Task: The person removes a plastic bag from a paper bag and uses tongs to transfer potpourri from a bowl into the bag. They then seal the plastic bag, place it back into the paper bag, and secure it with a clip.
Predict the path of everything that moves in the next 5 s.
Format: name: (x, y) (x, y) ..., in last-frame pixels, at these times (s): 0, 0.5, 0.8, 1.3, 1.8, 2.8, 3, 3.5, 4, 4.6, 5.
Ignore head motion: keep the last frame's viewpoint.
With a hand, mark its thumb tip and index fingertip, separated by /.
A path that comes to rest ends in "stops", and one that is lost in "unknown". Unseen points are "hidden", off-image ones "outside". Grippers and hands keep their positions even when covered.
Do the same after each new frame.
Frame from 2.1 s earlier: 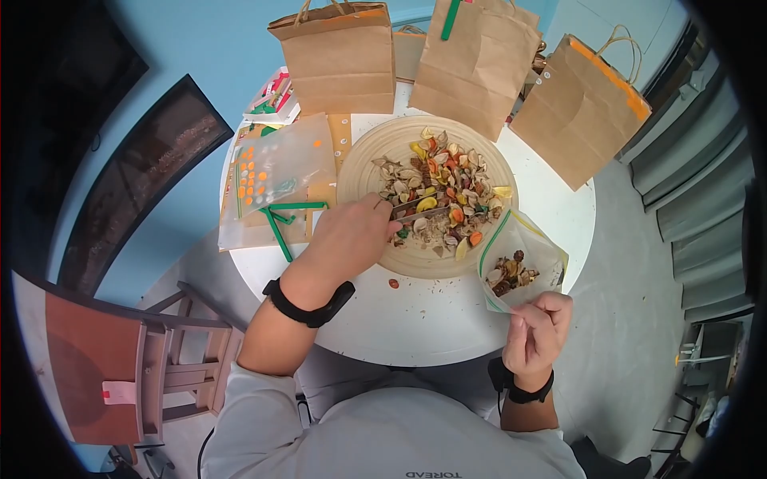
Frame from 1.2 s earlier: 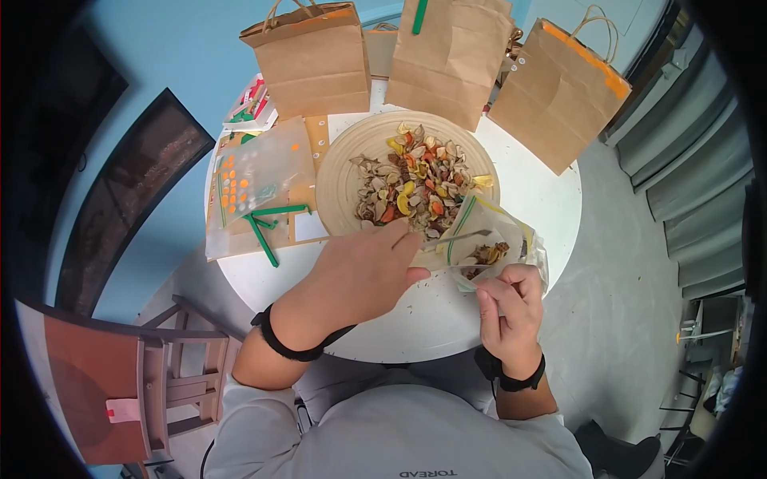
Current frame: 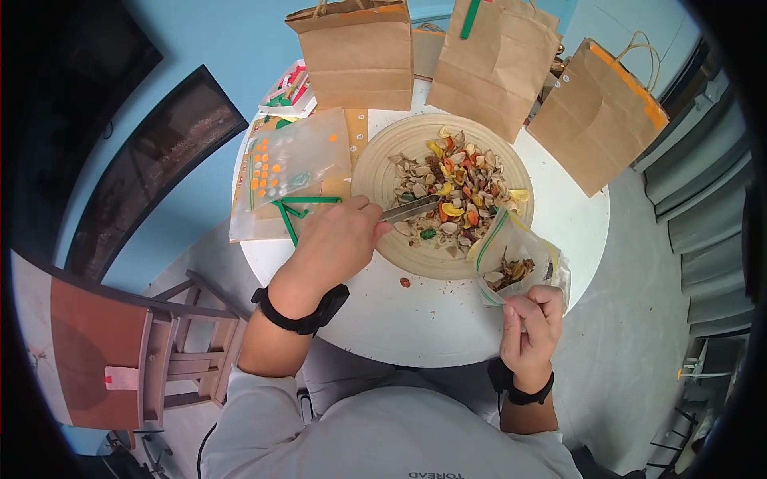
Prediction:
metal tongs: (401, 212) (370, 230) (381, 220) (393, 217) (429, 234) (433, 217) (434, 213) (461, 208) (435, 217) (441, 205) (428, 197)
left hand: (385, 227)/(372, 222) (352, 248)/(336, 230) (361, 238)/(346, 230) (372, 233)/(359, 226) (418, 253)/(404, 234) (420, 232)/(408, 214) (418, 229)/(409, 211) (438, 234)/(432, 203) (412, 242)/(405, 210) (426, 221)/(412, 208) (411, 212)/(404, 200)

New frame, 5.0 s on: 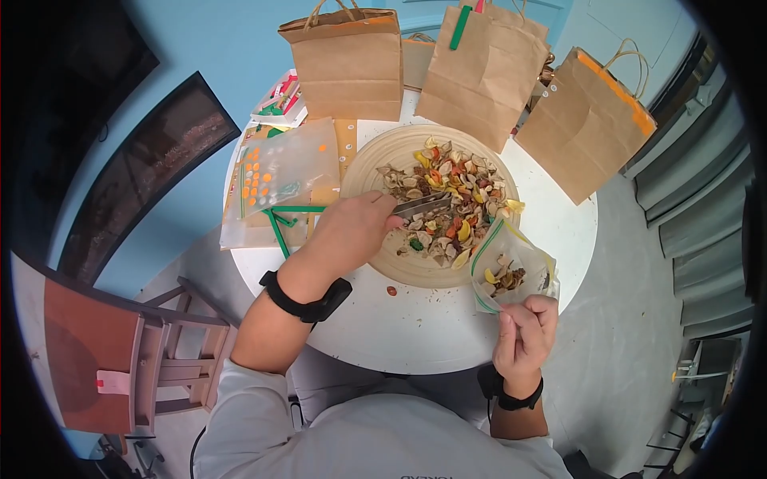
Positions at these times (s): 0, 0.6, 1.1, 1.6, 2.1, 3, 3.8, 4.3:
metal tongs: (413, 207) (438, 253) (429, 246) (424, 222) (442, 219) (412, 208) (426, 200) (398, 190)
clear zip bag with green seal: (513, 268) (527, 292) (519, 287) (511, 275) (509, 266) stops
left hand: (397, 222)/(390, 210) (406, 274)/(406, 239) (422, 274)/(411, 248) (410, 241)/(397, 233) (420, 243)/(412, 227) (395, 227)/(377, 219) (405, 224)/(399, 208) (382, 206)/(374, 188)
right hand: (503, 312)/(505, 307) (510, 342)/(514, 341) (513, 334)/(516, 330) (505, 319)/(507, 312) (492, 299)/(494, 293) (499, 306)/(499, 302) stops

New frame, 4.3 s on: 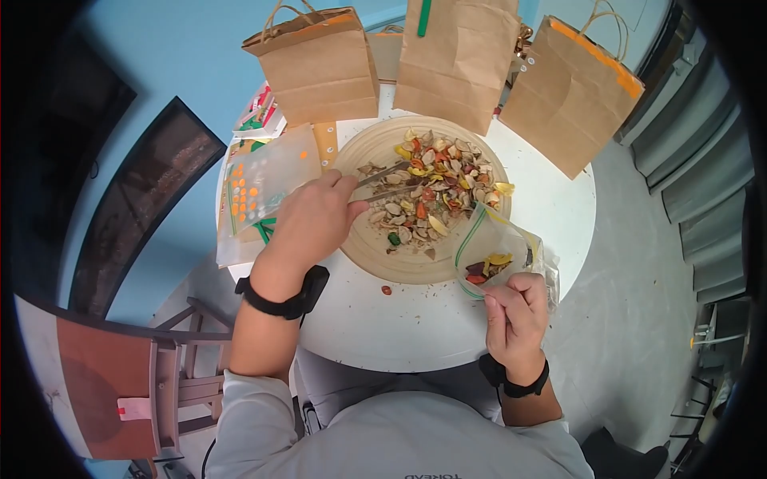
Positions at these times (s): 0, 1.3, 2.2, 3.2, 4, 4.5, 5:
metal tongs: (378, 188) (362, 217) (366, 224) stops
clear zip bag with green seal: (502, 254) (566, 276) (404, 388) (450, 393) (442, 395) (434, 394) (429, 386)
left hand: (363, 207)/(353, 189) (354, 239)/(334, 218) (351, 355)/(355, 348) (455, 384)/(463, 382) (445, 388)/(442, 384) (401, 379)/(397, 379) (364, 370)/(353, 368)
right hand: (489, 296)/(488, 289) (621, 320)/(610, 312) (470, 399)/(513, 374) (485, 364)/(490, 353) (477, 360)/(476, 351) (491, 355)/(490, 351) (500, 351)/(497, 347)

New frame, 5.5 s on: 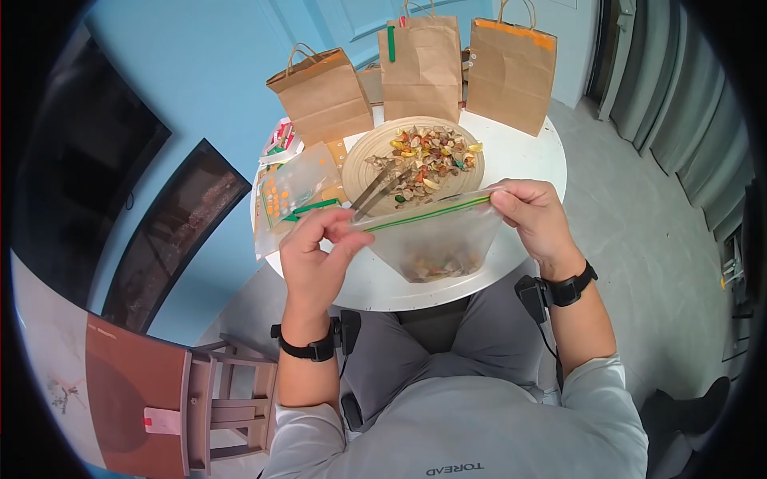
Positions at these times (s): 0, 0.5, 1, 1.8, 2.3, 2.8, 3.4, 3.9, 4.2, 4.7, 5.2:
clear zip bag with green seal: (436, 239) (455, 249) (458, 248) (441, 240) (440, 231) (430, 232) (412, 235) (396, 240) (394, 238) (390, 234) (385, 227)
left hand: (368, 236)/(350, 214) (449, 224)/(445, 215) (452, 222)/(448, 213) (399, 227)/(390, 222) (372, 228)/(363, 225) (376, 222)/(368, 214) (390, 229)/(382, 222) (391, 223)/(383, 216) (384, 223)/(375, 217) (366, 224)/(361, 224) (350, 220)/(351, 222)
right hand: (491, 197)/(479, 195) (468, 214)/(462, 209) (464, 213)/(464, 209) (474, 199)/(472, 195) (487, 189)/(484, 182) (475, 194)/(471, 177) (429, 209)/(418, 175) (407, 208)/(404, 199) (406, 206)/(405, 198) (423, 198)/(420, 192) (438, 195)/(437, 188)

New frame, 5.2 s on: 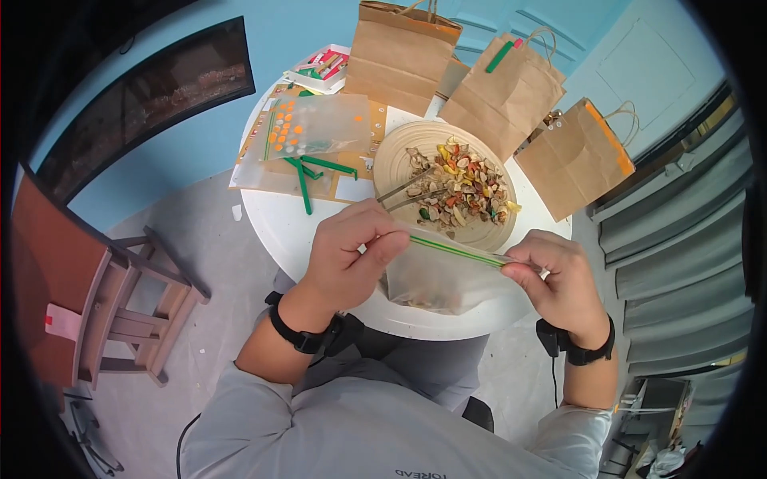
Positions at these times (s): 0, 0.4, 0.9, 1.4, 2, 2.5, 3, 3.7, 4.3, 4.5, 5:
clear zip bag with green seal: (440, 272) (447, 270) (491, 286) (481, 285) (490, 293) (476, 288) (472, 280) (472, 279) (437, 278) (430, 286) (427, 286)
left hand: (407, 243)/(402, 242) (401, 236)/(399, 231) (483, 273)/(490, 264) (472, 266)/(480, 257) (494, 276)/(500, 271) (463, 265)/(474, 256) (435, 250)/(441, 242) (419, 278)/(419, 246) (417, 291)/(423, 268) (412, 291)/(420, 274) (413, 292)/(417, 274)
right hand: (505, 271)/(510, 265) (519, 266)/(522, 262) (522, 271)/(524, 267) (521, 274)/(522, 272) (512, 277)/(517, 277) (518, 279)/(524, 281) (524, 276)/(530, 276) (563, 245)/(576, 206) (614, 175)/(612, 170) (616, 197)/(617, 190) (621, 163)/(622, 155)

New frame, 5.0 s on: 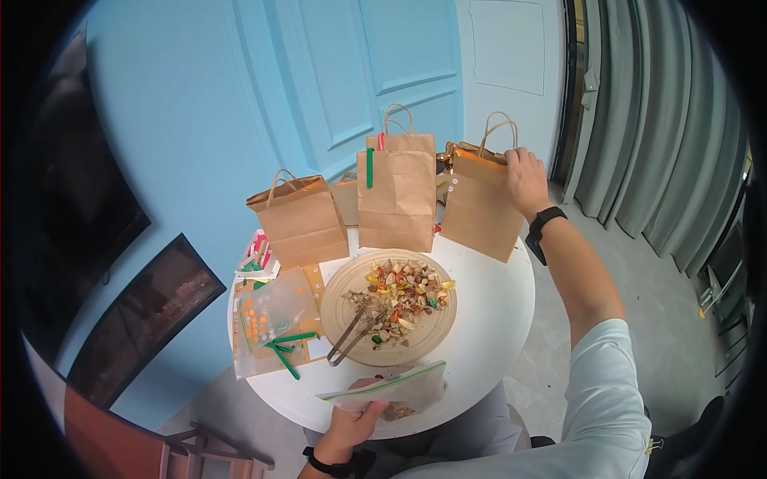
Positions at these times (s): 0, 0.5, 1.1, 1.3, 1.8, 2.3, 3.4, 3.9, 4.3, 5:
clear zip bag with green seal: (397, 393) (397, 399) (493, 417) (488, 412) (466, 435) (466, 458) (461, 411) (514, 406) (497, 420) (510, 400)
brown paper bag with orange rim: (484, 204) (484, 227) (505, 328) (502, 338) (486, 359) (488, 374) (503, 355) (480, 384) (485, 379) (488, 377)
left hand: (386, 402)/(384, 388) (389, 408)/(387, 383) (471, 408)/(479, 373) (457, 412)/(467, 386) (438, 431)/(449, 406) (443, 450)/(453, 428) (433, 423)/(432, 412) (467, 411)/(483, 375) (461, 440)/(472, 409) (484, 416)/(491, 405)
right hand: (511, 170)/(508, 162) (519, 209)/(517, 205) (509, 400)/(507, 388) (513, 391)/(524, 375) (552, 352)/(538, 349) (537, 399)/(518, 344) (543, 395)/(516, 351) (548, 392)/(510, 365) (546, 399)/(508, 371) (553, 390)/(507, 367)

